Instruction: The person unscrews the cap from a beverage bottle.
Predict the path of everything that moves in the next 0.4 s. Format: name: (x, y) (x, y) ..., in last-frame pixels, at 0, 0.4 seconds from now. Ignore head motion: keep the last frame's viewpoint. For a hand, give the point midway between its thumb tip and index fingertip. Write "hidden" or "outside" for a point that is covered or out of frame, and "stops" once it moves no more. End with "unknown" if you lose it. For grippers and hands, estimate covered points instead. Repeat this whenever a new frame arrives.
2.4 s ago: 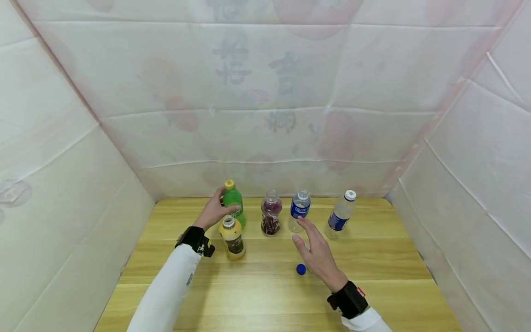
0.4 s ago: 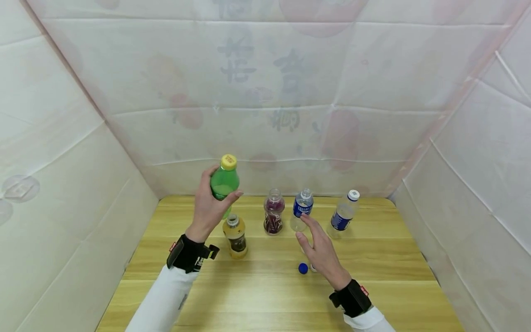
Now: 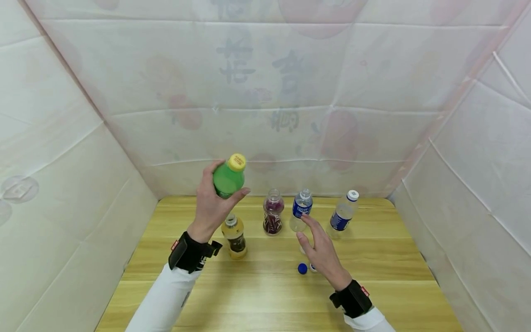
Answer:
green plastic bottle: (227, 185) (246, 197)
yellow bottle cap: (237, 162) (259, 175)
left hand: (232, 177) (251, 188)

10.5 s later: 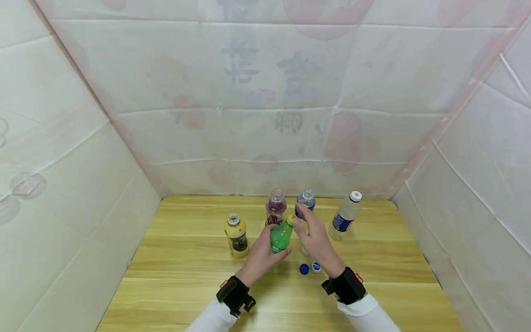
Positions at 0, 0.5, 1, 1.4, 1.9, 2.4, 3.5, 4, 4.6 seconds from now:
right hand: (292, 213) (286, 219) (286, 221) (285, 223) (283, 224) (282, 225) (290, 222) (286, 226) (285, 225)

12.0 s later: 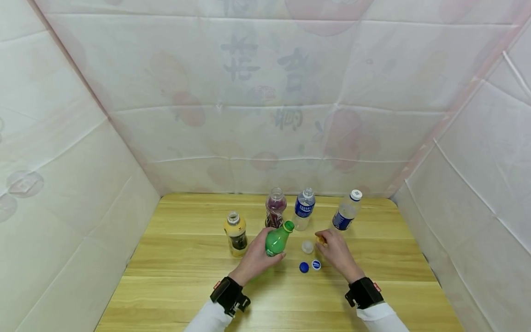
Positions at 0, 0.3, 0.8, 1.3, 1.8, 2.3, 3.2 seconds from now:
right hand: (314, 243) (317, 249) (318, 253) (318, 254) (312, 244) (295, 229) (279, 230)

